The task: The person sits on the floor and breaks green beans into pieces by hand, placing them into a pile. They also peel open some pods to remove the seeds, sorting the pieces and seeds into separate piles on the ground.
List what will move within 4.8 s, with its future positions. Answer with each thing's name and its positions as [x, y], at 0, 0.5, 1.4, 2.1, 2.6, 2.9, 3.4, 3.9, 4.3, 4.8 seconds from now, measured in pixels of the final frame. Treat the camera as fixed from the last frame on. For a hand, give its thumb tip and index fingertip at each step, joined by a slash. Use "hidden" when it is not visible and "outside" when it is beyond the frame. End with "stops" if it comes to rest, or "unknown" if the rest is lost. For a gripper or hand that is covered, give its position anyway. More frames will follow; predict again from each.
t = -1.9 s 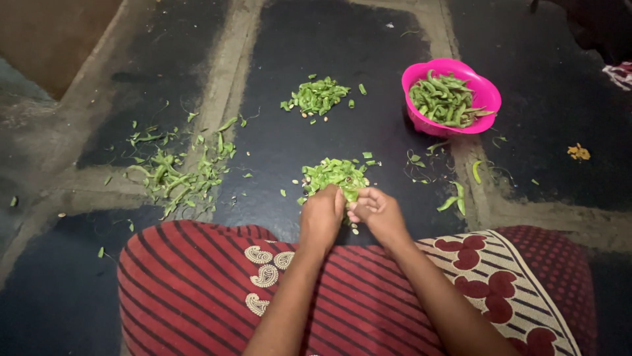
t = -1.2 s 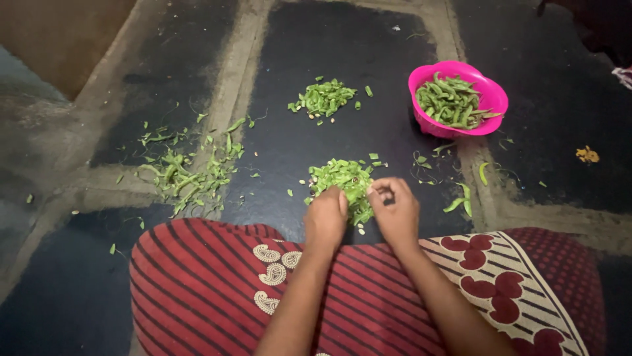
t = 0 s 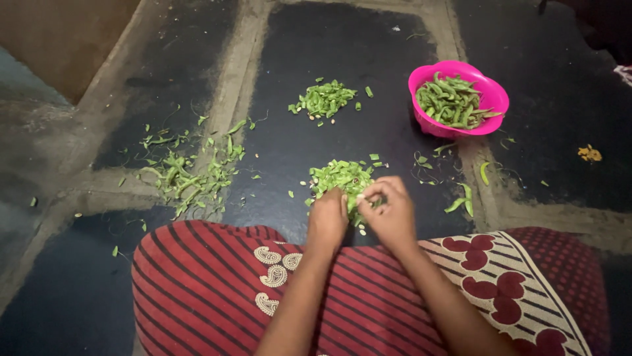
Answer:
partly split green bean pod: [350, 205] [349, 203] [345, 205] [348, 202] [353, 206] [356, 213] [335, 211] [335, 201] [355, 212] [352, 212]
left hand: [345, 194]/[341, 197] [346, 195]/[345, 195] [339, 196]/[341, 196] [342, 195]/[341, 194] [345, 198]/[344, 198] [351, 199]/[352, 206] [329, 193]/[331, 199] [331, 191]/[331, 191] [354, 202]/[351, 203] [348, 204]/[355, 210]
right hand: [361, 201]/[364, 196] [352, 203]/[355, 193] [347, 214]/[347, 204] [371, 192]/[375, 172] [358, 203]/[360, 200] [361, 203]/[363, 203] [344, 220]/[343, 217] [372, 199]/[369, 193] [359, 207]/[359, 204] [359, 208]/[356, 204]

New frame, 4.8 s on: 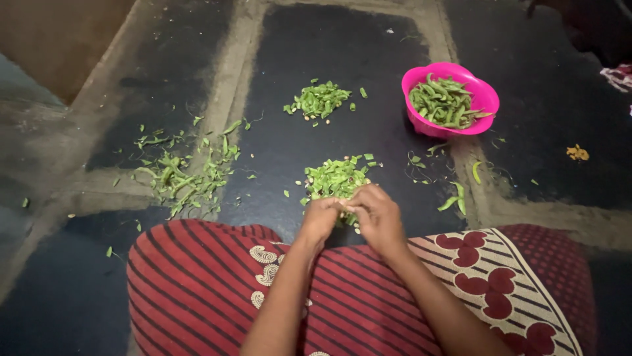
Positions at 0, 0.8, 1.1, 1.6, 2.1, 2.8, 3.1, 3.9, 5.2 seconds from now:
left hand: [343, 203]/[350, 208] [346, 199]/[342, 201] [353, 204]/[351, 208] [343, 200]/[347, 208] [345, 207]/[346, 211] [341, 201]/[342, 196] [346, 203]/[343, 204] [344, 209]/[346, 207] [340, 178]/[337, 178]
right hand: [354, 206]/[351, 202] [349, 206]/[347, 197] [355, 204]/[353, 202] [355, 206]/[353, 202] [354, 205]/[351, 201] [364, 189]/[368, 186] [352, 203]/[348, 200] [361, 212]/[357, 208] [367, 163]/[367, 161]

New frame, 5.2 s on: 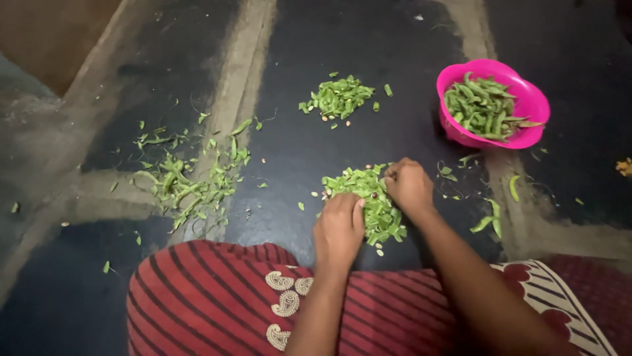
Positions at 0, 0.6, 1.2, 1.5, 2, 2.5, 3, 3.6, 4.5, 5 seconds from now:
partly split green bean pod: hidden hidden [355, 213] [371, 218] [375, 237] [368, 223] [362, 227] [360, 231] [360, 229] [366, 231]
left hand: [362, 202]/[358, 201] [356, 200]/[352, 198] [353, 218]/[353, 204] [366, 226]/[363, 219] [366, 230]/[367, 229] [357, 218]/[362, 220] [360, 225]/[360, 223] [352, 219]/[352, 217] [358, 225]/[365, 216] [368, 232]/[367, 232]
right hand: [388, 179]/[388, 176] [394, 176]/[398, 176] [511, 207]/[507, 201] [382, 221]/[377, 208] [384, 231]/[379, 228] [377, 213]/[374, 207] [391, 215]/[388, 203] [369, 231]/[372, 230] [413, 223]/[408, 198] [370, 239]/[368, 230]

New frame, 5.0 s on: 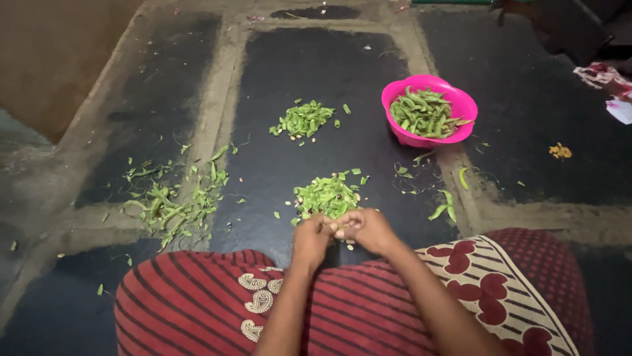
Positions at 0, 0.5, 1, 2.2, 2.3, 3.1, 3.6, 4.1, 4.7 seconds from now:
curved green bean pod: [437, 212] [437, 212] [437, 212] [437, 212] [437, 212] [437, 212] [395, 202] [347, 191] [329, 217]
left hand: [334, 227]/[333, 227] [331, 220]/[330, 223] [317, 215]/[324, 218] [332, 214]/[331, 227] [324, 210]/[328, 223] [214, 195]/[194, 205] [273, 189]/[273, 188] [324, 205]/[322, 202] [323, 209]/[327, 213]
right hand: [337, 233]/[335, 226] [340, 226]/[339, 220] [357, 204]/[354, 195] [337, 223]/[339, 221] [340, 218]/[340, 215] [347, 201]/[345, 197] [433, 213]/[430, 203] [352, 186]/[345, 185] [338, 213]/[331, 215]

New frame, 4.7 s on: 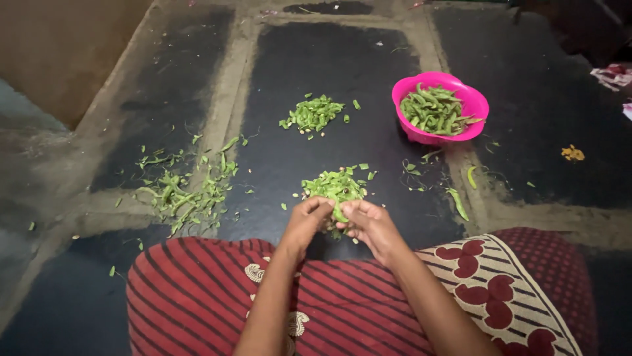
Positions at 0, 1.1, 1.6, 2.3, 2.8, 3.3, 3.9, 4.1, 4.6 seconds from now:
curved green bean pod: [339, 212] [342, 224] [343, 219] [335, 214] [352, 220] [346, 209] [324, 214] [336, 217] [341, 218]
left hand: [332, 203]/[336, 207] [340, 217]/[339, 217] [336, 212]/[339, 217] [326, 205]/[333, 200] [347, 221]/[349, 222] [339, 208]/[348, 212] [331, 209]/[331, 206] [345, 218]/[343, 209] [348, 219]/[343, 213]
right hand: [347, 207]/[340, 210] [347, 212]/[343, 210] [358, 204]/[349, 203] [344, 213]/[343, 218] [356, 206]/[358, 210] [357, 200]/[355, 205] [422, 183]/[410, 193] [424, 192]/[410, 195] [355, 217]/[352, 212]

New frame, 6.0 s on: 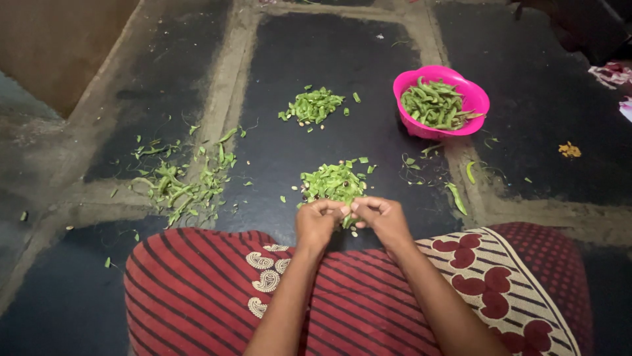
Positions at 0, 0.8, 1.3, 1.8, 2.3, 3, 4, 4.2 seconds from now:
curved green bean pod: [349, 216] [349, 217] [349, 215] [349, 214] [353, 215] [353, 210] [362, 205] [352, 205]
left hand: [347, 207]/[347, 205] [347, 211]/[347, 208] [346, 208]/[347, 205] [348, 208]/[348, 204] [351, 210]/[350, 208] [354, 202]/[353, 208] [341, 193]/[345, 190] [343, 195]/[347, 190]
right hand: [356, 206]/[351, 203] [352, 210]/[352, 204] [357, 209]/[352, 200] [357, 206]/[354, 200] [355, 208]/[355, 203] [354, 201]/[359, 203] [375, 197]/[364, 191] [351, 209]/[349, 206]

